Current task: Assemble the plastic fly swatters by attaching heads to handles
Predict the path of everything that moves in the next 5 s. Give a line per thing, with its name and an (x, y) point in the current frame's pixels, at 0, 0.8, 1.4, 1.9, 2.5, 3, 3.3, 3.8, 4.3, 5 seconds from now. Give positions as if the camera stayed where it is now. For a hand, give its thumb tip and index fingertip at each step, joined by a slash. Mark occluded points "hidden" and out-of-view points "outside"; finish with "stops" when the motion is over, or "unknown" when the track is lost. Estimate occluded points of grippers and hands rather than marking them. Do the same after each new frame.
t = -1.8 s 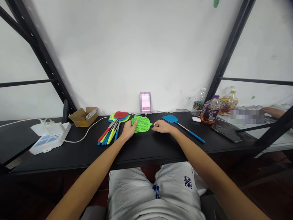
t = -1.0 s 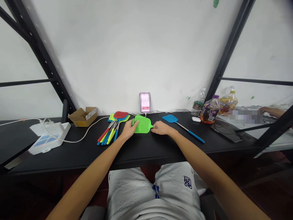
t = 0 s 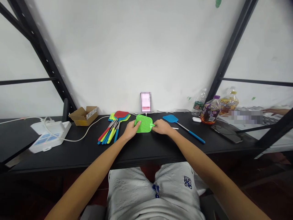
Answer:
green fly swatter head: (144, 124) (180, 102) (179, 104) (170, 109) (168, 111) (133, 90) (111, 109) (112, 116) stops
metal swatter handle with green grip: (157, 126) (153, 122) (151, 122) (149, 122) (147, 123) (122, 116) (102, 124) (105, 127) (103, 130) (99, 136)
blue fly swatter head: (170, 119) (170, 119) (170, 119) (170, 119) (170, 119) (170, 119) (170, 117) (172, 116) (167, 106) (202, 94)
silver metal swatter rod: (183, 126) (183, 126) (183, 126) (183, 126) (183, 126) (183, 126) (183, 125) (183, 123) (182, 120) (170, 115)
blue swatter handle grip: (197, 137) (197, 137) (197, 137) (197, 137) (197, 137) (197, 137) (202, 141) (203, 141) (195, 124) (158, 118)
left hand: (141, 122)/(142, 125) (147, 128)/(142, 132) (146, 127)/(142, 132) (146, 127)/(142, 132) (145, 127)/(143, 129) (124, 119)/(123, 120) (105, 127)/(101, 132) (109, 127)/(103, 132) (108, 128)/(102, 134) (126, 121)/(118, 119)
right hand: (154, 128)/(156, 130) (171, 106)/(162, 114) (166, 107)/(160, 115) (156, 111)/(152, 120) (151, 115)/(149, 125) (161, 119)/(164, 117) (174, 122)/(178, 119) (179, 128)/(176, 124) (171, 118)/(170, 117) (177, 108)/(175, 112)

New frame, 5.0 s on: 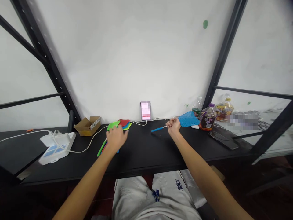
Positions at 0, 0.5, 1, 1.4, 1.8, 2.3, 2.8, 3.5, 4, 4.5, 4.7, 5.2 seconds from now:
blue fly swatter head: (189, 119) (170, 117) (169, 115) (167, 111) (168, 110) (161, 107) (147, 117) (144, 127) stops
silver metal swatter rod: (168, 126) (159, 127) (158, 128) (157, 126) (157, 124) (162, 127) (161, 129) (158, 131) (158, 131) (162, 132) stops
blue swatter handle grip: (157, 129) (147, 134) hidden hidden hidden (146, 129) (135, 124) stops
left hand: (128, 131)/(121, 129) (155, 134)/(154, 135) (157, 133)/(154, 134) (156, 131)/(152, 135) (155, 129)/(148, 135) (151, 130)/(147, 134) (139, 121)/(139, 127) (142, 125)/(139, 129) (141, 125)/(139, 129) unknown
right hand: (175, 117)/(173, 121) (165, 121)/(164, 123) (164, 121)/(165, 128) (161, 120)/(163, 126) (163, 119)/(164, 125) (165, 117)/(164, 121) (156, 124)/(156, 128) (154, 131)/(155, 135) (153, 131)/(156, 135) (153, 129)/(159, 135) (154, 128)/(158, 135) (156, 128)/(158, 135)

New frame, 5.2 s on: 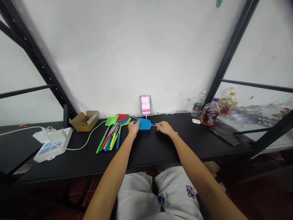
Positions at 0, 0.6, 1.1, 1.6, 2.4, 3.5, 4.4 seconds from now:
blue fly swatter head: (145, 124) (145, 124) (146, 124) (147, 125) (148, 125) (149, 119) hidden
blue swatter handle grip: (135, 122) (135, 122) (135, 122) (137, 123) (139, 123) (141, 123) (148, 127)
left hand: (139, 121)/(137, 125) (139, 121)/(138, 125) (140, 121)/(139, 125) (142, 121)/(140, 126) (144, 121)/(144, 125) (145, 120)/(145, 122) (150, 128)/(151, 126)
right hand: (156, 124)/(158, 131) (156, 124)/(158, 131) (156, 125)/(158, 131) (156, 125)/(159, 131) (157, 124)/(158, 129) (159, 120)/(159, 124) unknown

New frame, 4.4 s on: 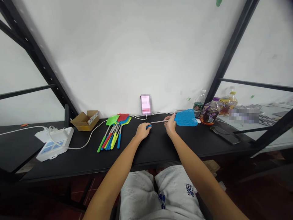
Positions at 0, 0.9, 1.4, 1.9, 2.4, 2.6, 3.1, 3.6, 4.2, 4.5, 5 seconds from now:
blue fly swatter head: hidden (181, 116) (177, 117) (137, 99) (118, 118) (118, 119) (118, 118) (123, 116) (164, 126) (164, 128) (162, 129)
silver metal swatter rod: hidden (161, 124) (158, 125) (132, 115) (112, 129) (112, 128) (112, 127) (116, 124) (151, 129) (151, 133) (150, 134)
blue swatter handle grip: (148, 126) (151, 128) (151, 129) (128, 124) (119, 134) (115, 138) (107, 147) (119, 140) (134, 132) (134, 137) (135, 138)
left hand: (151, 127)/(152, 126) (154, 128)/(156, 126) (155, 128)/(157, 128) (132, 121)/(132, 123) (113, 130)/(110, 132) (116, 130)/(111, 133) (115, 130)/(111, 133) (117, 127)/(114, 129) (153, 130)/(153, 130) (157, 131)/(156, 133) (157, 132)/(155, 134)

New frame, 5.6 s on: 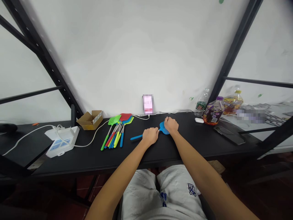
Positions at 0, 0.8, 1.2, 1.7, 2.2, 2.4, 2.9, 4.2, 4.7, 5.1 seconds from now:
blue fly swatter head: (164, 128) (174, 126) (173, 126) (179, 126) stops
silver metal swatter rod: (152, 133) (151, 134) (150, 134) (153, 128) (156, 126) (159, 125) (160, 125) (163, 125) stops
blue swatter handle grip: (136, 137) (134, 139) (135, 139) (135, 139) (139, 134) (141, 134) hidden hidden hidden hidden
right hand: (167, 118)/(168, 121) (177, 117)/(178, 119) (178, 115)/(178, 116) (156, 123)/(157, 127) (159, 121)/(161, 125) (164, 118)/(165, 123) (164, 119)/(165, 124) (172, 114)/(172, 120) (172, 114)/(172, 120) (169, 113)/(171, 119)

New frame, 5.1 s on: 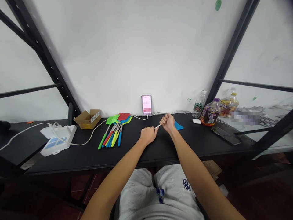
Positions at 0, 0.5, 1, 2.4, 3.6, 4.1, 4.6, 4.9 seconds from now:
silver metal swatter rod: (162, 123) (163, 122) (164, 121) (165, 121) (165, 121) (156, 121) (155, 123) (155, 124)
left hand: (158, 128)/(153, 131) (157, 128)/(152, 130) (157, 128)/(153, 131) (158, 129)/(154, 131) (154, 127)/(150, 130) (154, 127)/(150, 129) (150, 128)/(151, 126) (149, 128)/(149, 127)
right hand: (167, 113)/(169, 119) (162, 114)/(165, 120) (159, 116)/(163, 121) (162, 114)/(165, 121) (161, 117)/(164, 120) (157, 125)/(159, 126) stops

